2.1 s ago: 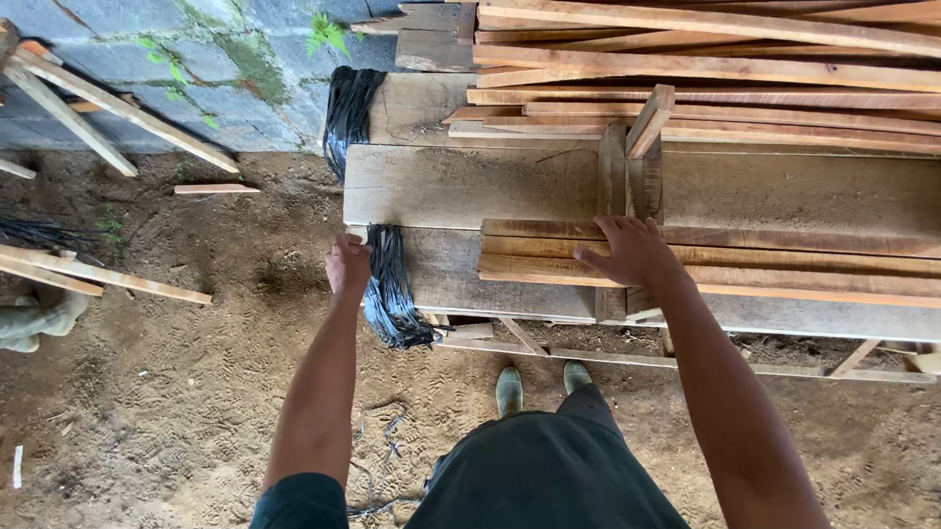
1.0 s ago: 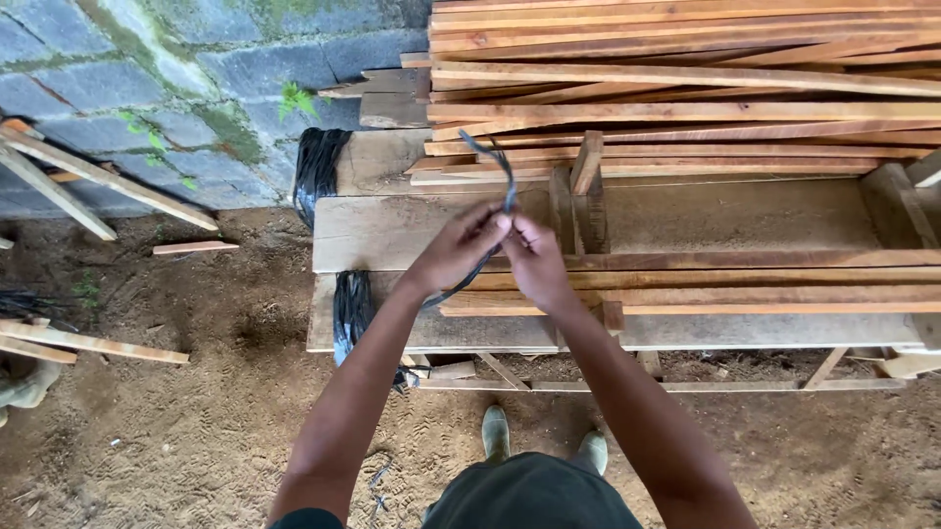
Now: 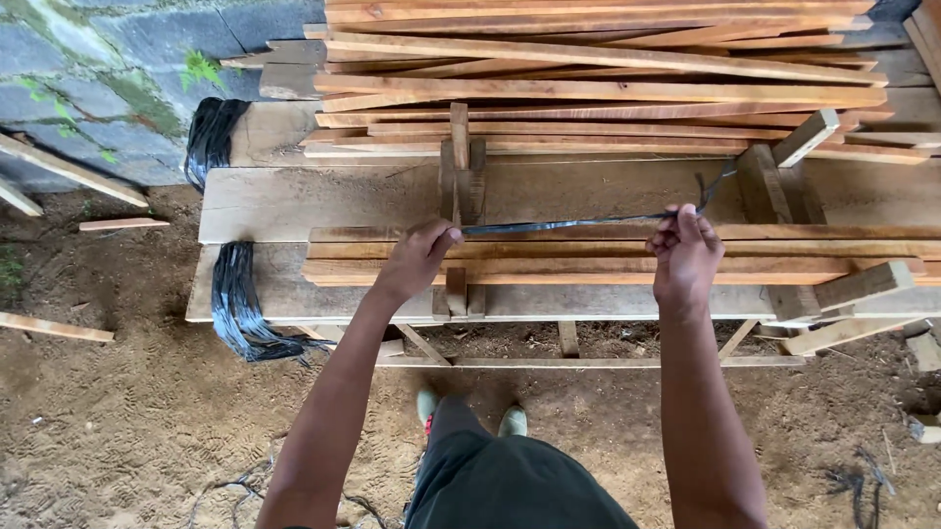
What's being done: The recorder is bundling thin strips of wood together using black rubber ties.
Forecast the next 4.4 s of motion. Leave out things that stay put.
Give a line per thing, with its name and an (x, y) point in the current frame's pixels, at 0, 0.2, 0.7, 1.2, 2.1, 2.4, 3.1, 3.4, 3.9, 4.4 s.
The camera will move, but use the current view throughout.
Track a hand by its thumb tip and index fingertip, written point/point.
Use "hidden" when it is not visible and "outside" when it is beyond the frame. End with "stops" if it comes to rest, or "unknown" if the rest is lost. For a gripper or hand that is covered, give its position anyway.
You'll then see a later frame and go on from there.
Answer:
black rubber tie: (566, 223) (568, 221) (581, 189) (537, 211) (583, 206) (582, 209) (543, 214) (548, 217) (538, 231) (598, 231)
left hand: (459, 231)/(459, 239) (450, 221)/(452, 230) (439, 169)/(440, 182) (515, 198)/(514, 204) (545, 234)/(527, 225) (546, 231)/(530, 232) (545, 236)/(548, 222) (556, 327)/(557, 322) (527, 326)/(531, 320) (519, 317)/(538, 293)
right hand: (693, 206)/(673, 207) (704, 212)/(684, 211) (735, 209)/(723, 205) (560, 176)/(566, 157) (593, 211)/(594, 216) (587, 216)/(592, 222) (546, 213)/(554, 226) (548, 219)/(554, 228) (554, 225)/(554, 234) (543, 209)/(551, 213)

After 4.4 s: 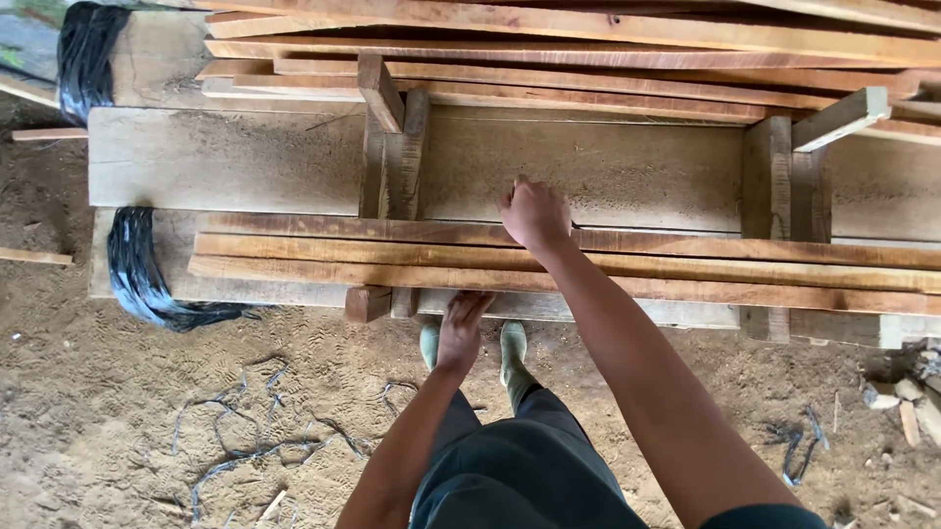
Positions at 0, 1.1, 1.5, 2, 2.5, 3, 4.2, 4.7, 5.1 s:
black rubber tie: (570, 226) (514, 279) (459, 318) (442, 315) (481, 232) (464, 249) stops
left hand: (476, 315)/(496, 292) (460, 363)/(481, 358) (420, 395)/(434, 394) (437, 302)/(464, 282) (458, 273)/(472, 259) (458, 212)/(472, 192) (480, 220)/(478, 215) (482, 218)/(479, 215) (479, 223)/(483, 230)
right hand: (504, 200)/(516, 202) (513, 329)/(507, 327) (497, 277)/(497, 291) (485, 220)/(481, 232) (494, 162)/(478, 170) (499, 197)/(476, 194) (492, 224)/(491, 234) (489, 215)/(487, 208) (505, 208)/(499, 209)

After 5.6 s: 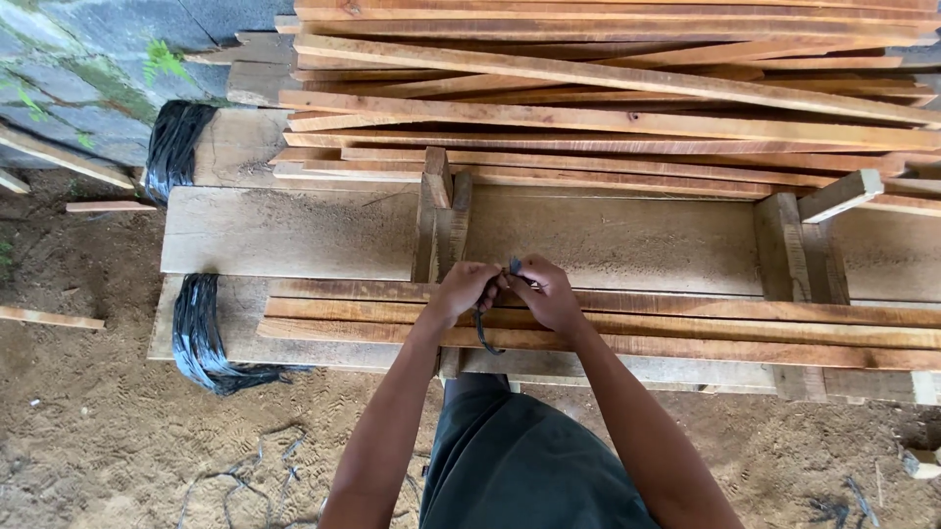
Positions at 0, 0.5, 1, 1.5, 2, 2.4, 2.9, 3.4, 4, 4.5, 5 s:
black rubber tie: (484, 306) (500, 291) stops
left hand: (496, 268)/(503, 285) (503, 263)/(507, 270) (502, 257)/(507, 268) (502, 252)/(505, 247) (498, 253)/(496, 255) (491, 260)/(491, 266) (495, 257)/(490, 255) (485, 257)/(487, 257) stops
right hand: (505, 277)/(508, 285) (515, 277)/(511, 276) (520, 271)/(523, 270) (509, 224)/(512, 235) (504, 255)/(509, 259) (510, 244)/(512, 251) (508, 255)/(508, 256) stops

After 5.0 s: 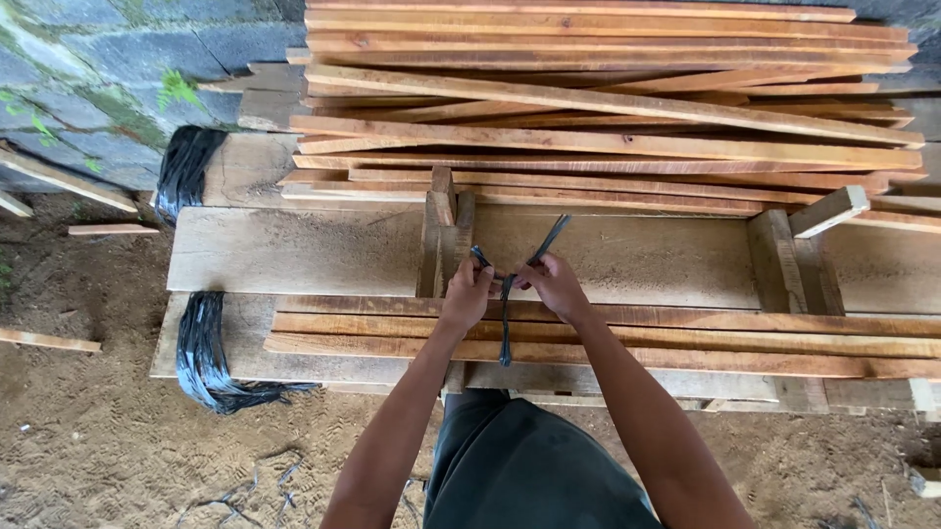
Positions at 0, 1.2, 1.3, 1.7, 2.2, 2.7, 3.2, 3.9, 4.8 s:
black rubber tie: (506, 294) (506, 294) (503, 295) (497, 297) (501, 300) (499, 302) (499, 299) (505, 300) (504, 314)
left hand: (487, 268)/(487, 266) (496, 270)/(492, 264) (490, 267)/(492, 269) (486, 268)/(487, 270) (491, 271)/(492, 273) (491, 272)/(492, 278) (488, 268)/(492, 270) (490, 297)/(484, 296) (485, 305)/(492, 307)
right hand: (519, 267)/(516, 272) (518, 249)/(525, 266) (514, 257)/(519, 267) (504, 272)/(506, 270) (508, 273)/(519, 283) (508, 281)/(515, 280) (507, 279)/(512, 277) (516, 263)/(517, 266) (520, 242)/(525, 257)

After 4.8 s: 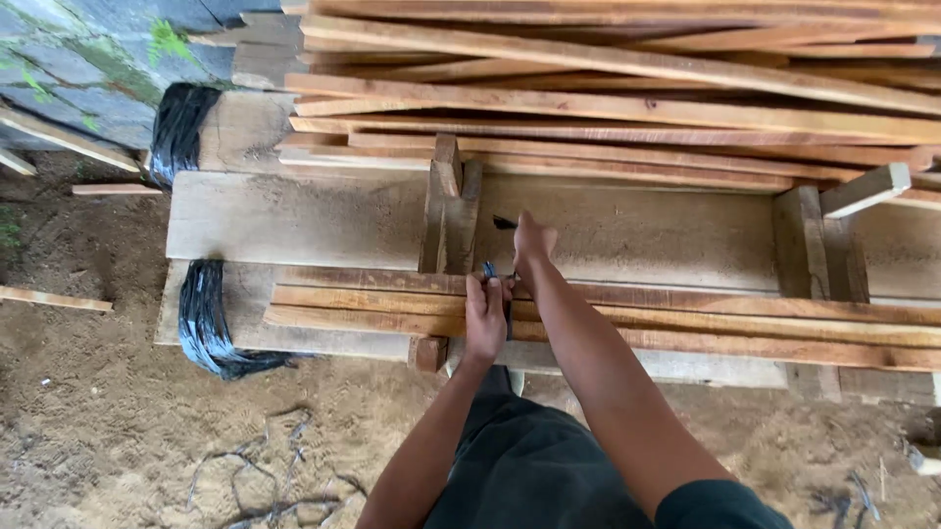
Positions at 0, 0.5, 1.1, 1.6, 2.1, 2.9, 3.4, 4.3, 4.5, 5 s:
black rubber tie: (510, 288) (504, 293) (500, 297) (504, 303) (505, 304) (508, 301) (505, 298) (503, 304) stops
left hand: (492, 278)/(499, 281) (483, 288)/(495, 287) (479, 283)/(493, 285) (482, 294)/(495, 291) (490, 285)/(502, 299) (483, 299)/(496, 302) (479, 283)/(493, 291) (484, 291)/(499, 292) (479, 282)/(492, 288) (479, 303)/(484, 286)
right hand: (528, 213)/(533, 229) (490, 220)/(493, 237) (499, 227)/(512, 243) (510, 223)/(506, 237) (494, 231)/(500, 249) (498, 227)/(500, 246) (496, 228)/(498, 244) (483, 232)/(491, 253) (489, 226)/(492, 246) (486, 226)/(488, 243)

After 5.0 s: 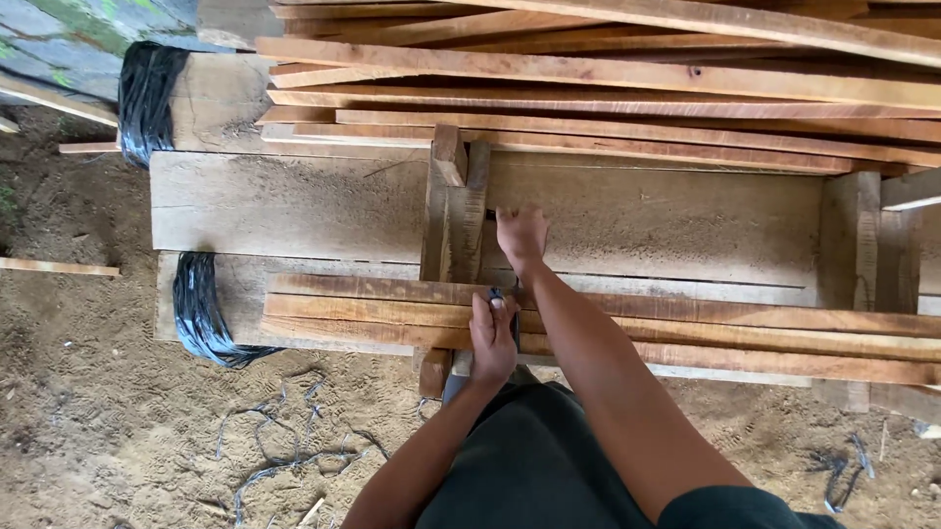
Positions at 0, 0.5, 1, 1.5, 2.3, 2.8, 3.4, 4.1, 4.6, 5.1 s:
black rubber tie: (516, 300) (521, 298) (524, 282) (519, 281) (516, 282) (516, 285) (517, 284) (524, 285) stops
left hand: (497, 304)/(502, 285) (508, 300)/(523, 292) (515, 243)/(511, 258) (494, 242)/(488, 215) (502, 257)/(493, 244) (496, 264)/(510, 249) (509, 262)/(502, 275) (522, 256)/(523, 267) (533, 271)/(528, 262) (524, 261)/(523, 262)
right hand: (504, 215)/(506, 234) (506, 214)/(510, 237) (555, 203)/(559, 222) (535, 295)/(527, 288) (529, 296)/(516, 280) (530, 303)/(513, 281) (532, 304)/(516, 284) (570, 291)/(547, 297) (549, 250)/(536, 207) (518, 235)/(533, 208)

